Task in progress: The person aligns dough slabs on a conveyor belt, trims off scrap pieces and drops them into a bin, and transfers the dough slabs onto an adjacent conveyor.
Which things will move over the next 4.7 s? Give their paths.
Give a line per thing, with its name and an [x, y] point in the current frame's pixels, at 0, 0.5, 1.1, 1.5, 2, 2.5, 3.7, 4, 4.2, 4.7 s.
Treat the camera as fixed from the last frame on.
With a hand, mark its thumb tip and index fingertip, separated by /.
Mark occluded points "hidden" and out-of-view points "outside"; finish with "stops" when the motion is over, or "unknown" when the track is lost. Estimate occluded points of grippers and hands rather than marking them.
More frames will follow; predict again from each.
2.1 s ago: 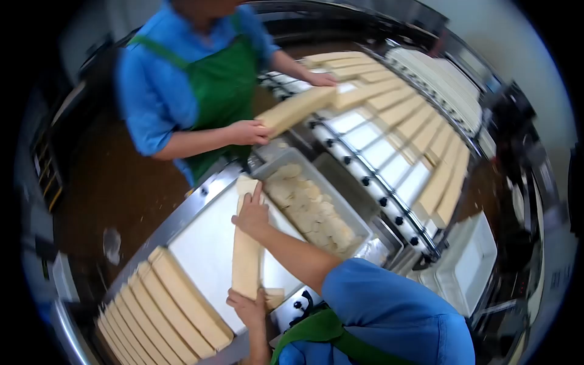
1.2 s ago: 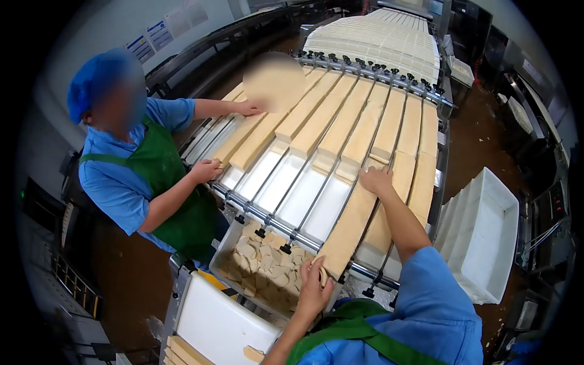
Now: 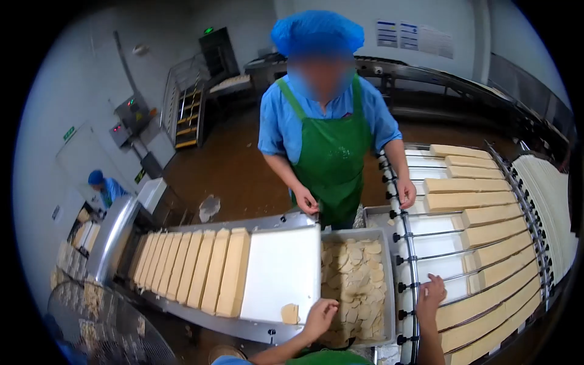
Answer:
long dough slab: [215, 271] [215, 271] [215, 269] [220, 271] [249, 271] [355, 288] [457, 289] [466, 284] stops
small dough scrap: hidden hidden hidden hidden hidden hidden [421, 294] [401, 290] hidden hidden
left hand: [334, 310]/[336, 303] [221, 306]/[216, 303] [217, 303]/[210, 299] [229, 307]/[210, 297] [240, 309]/[229, 291] [308, 308]/[306, 284] [422, 304]/[426, 281] [396, 297]/[397, 277] [377, 299]/[375, 280] [279, 303]/[270, 292]
right hand: [422, 288]/[424, 287] [296, 316]/[298, 313] [207, 283]/[207, 273] [219, 244]/[227, 230] [258, 243]/[274, 234] [389, 273]/[412, 279] [464, 277]/[473, 270] [419, 296]/[420, 289] [421, 296]/[421, 291] [383, 302]/[385, 296]

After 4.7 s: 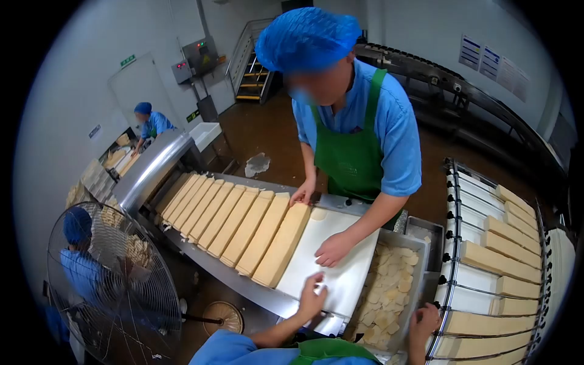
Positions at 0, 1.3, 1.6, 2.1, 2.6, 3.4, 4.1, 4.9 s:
long dough slab: [263, 234] [267, 236] [312, 246] [414, 276] [472, 299] [489, 301] [486, 309] [486, 309]
left hand: [326, 287]/[321, 273] [261, 278]/[246, 259] [282, 283]/[277, 258] [366, 282]/[373, 259] [446, 301]/[458, 288] [436, 293]/[449, 281] [282, 275]/[284, 273] [252, 267]/[239, 258]
right hand: [416, 315]/[421, 310] [275, 207]/[289, 202] [331, 221]/[352, 220] [444, 275]/[459, 284] [496, 297]/[495, 304] [475, 297]/[489, 292] [344, 305]/[347, 305] [262, 232]/[270, 217]

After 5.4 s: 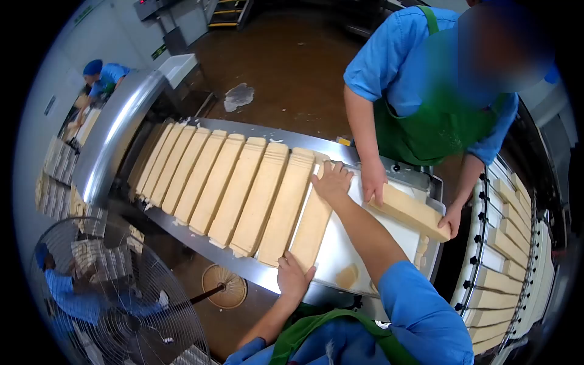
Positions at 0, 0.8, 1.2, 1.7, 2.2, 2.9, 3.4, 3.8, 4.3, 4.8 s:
long dough slab: [312, 219] [475, 260] [499, 261] [503, 264] [507, 265] [507, 265] [507, 265] hidden hidden hidden
long dough slab: [287, 206] [287, 206] [287, 206] [287, 206] [287, 206] [322, 213] [354, 231] [419, 260] [449, 353] [456, 357]
left hand: [314, 270]/[287, 253] [434, 270]/[447, 248] [483, 260]/[494, 246] [483, 258]/[489, 247] [388, 265]/[378, 254] [327, 270]/[301, 256] [337, 277]/[318, 257] [390, 287]/[391, 264] [429, 353]/[439, 360] outside
right hand: [314, 176]/[329, 164] [489, 252]/[494, 260] [504, 262]/[502, 265] [499, 261]/[503, 262] [469, 256]/[475, 247] [342, 191]/[354, 172] [373, 196]/[391, 186] [446, 248]/[461, 249] [468, 351]/[464, 352] [468, 349]/[469, 350]

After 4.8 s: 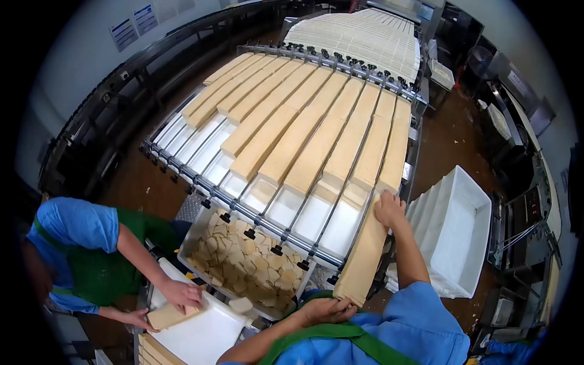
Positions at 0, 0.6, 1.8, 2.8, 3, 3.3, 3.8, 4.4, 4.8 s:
long dough slab: [367, 248] [368, 228] stops
small dough scrap: hidden hidden [219, 343] [224, 317] hidden hidden hidden hidden hidden
left hand: [345, 311]/[355, 308] [356, 286]/[361, 279] [221, 338]/[214, 343] [224, 322]/[211, 311] [252, 316]/[234, 303] [256, 315]/[240, 304] [231, 342]/[217, 338] [216, 362]/outside [217, 359]/outside
right hand: [378, 203]/[384, 193] [378, 275]/[380, 255] [359, 269]/[363, 263] [354, 266]/[355, 250] [354, 269]/[354, 248] [356, 267]/[354, 247] [343, 254]/[344, 235] [164, 328]/[151, 313] [153, 327]/[146, 312]

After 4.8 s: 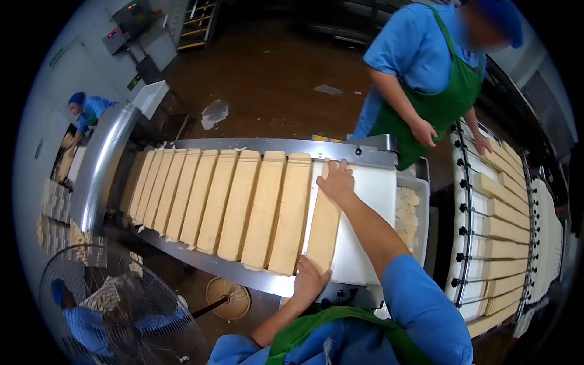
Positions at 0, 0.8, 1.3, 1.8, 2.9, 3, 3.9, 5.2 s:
long dough slab: [324, 222] [472, 285] [481, 319] [484, 316] [490, 313] stops
long dough slab: [265, 210] [265, 210] [265, 210] [265, 210] [265, 210] [265, 210] [313, 211] [445, 264]
small dough scrap: hidden hidden [452, 323] [458, 319] [434, 278] hidden hidden hidden
left hand: [330, 274]/[299, 256] [423, 293]/[436, 269] [444, 334]/[460, 321] [453, 328]/[465, 316] [431, 290]/[440, 269] [421, 285]/[428, 264] [325, 269]/[298, 259] [409, 280]/[417, 255]
right hand: [320, 179]/[333, 165] [481, 276]/[486, 283] [486, 304]/[482, 307] [488, 306]/[488, 307] [461, 312]/[463, 310] [456, 311]/[457, 309] [367, 230]/[368, 219] [474, 258]/[480, 265]

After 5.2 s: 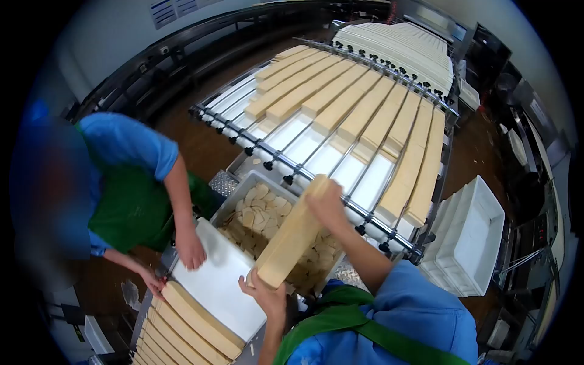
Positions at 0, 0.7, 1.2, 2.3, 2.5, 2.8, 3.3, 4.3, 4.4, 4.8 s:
long dough slab: [294, 231] [374, 184] [386, 164] [371, 175] [371, 175] [371, 175] [371, 175] hidden hidden hidden
long dough slab: [189, 332] [189, 332] [189, 332] [204, 309] [202, 306] [209, 305] [225, 274] [329, 191] [331, 190] [343, 172]
small dough scrap: hidden [349, 227] [360, 203] hidden hidden hidden hidden hidden hidden hidden
small dough scrap: hidden hidden hidden hidden hidden hidden hidden [315, 214] [319, 211] [331, 193]
left hand: [280, 282]/[253, 268] [362, 232]/[348, 210] [365, 211]/[363, 189] [241, 337]/[222, 349] [239, 334]/[219, 345] [242, 331]/[220, 343] [243, 320]/[219, 320] [328, 221]/[310, 199] [329, 219]/[314, 198] [336, 203]/[330, 183]
right hand: [308, 194]/[329, 181] [383, 152]/[388, 151] [373, 172]/[372, 160] [254, 264]/[247, 259] [211, 287]/[200, 271] [167, 298]/[159, 281] [193, 259]/[198, 233] [357, 144]/[366, 144] [359, 144]/[366, 144] [346, 164]/[348, 150]

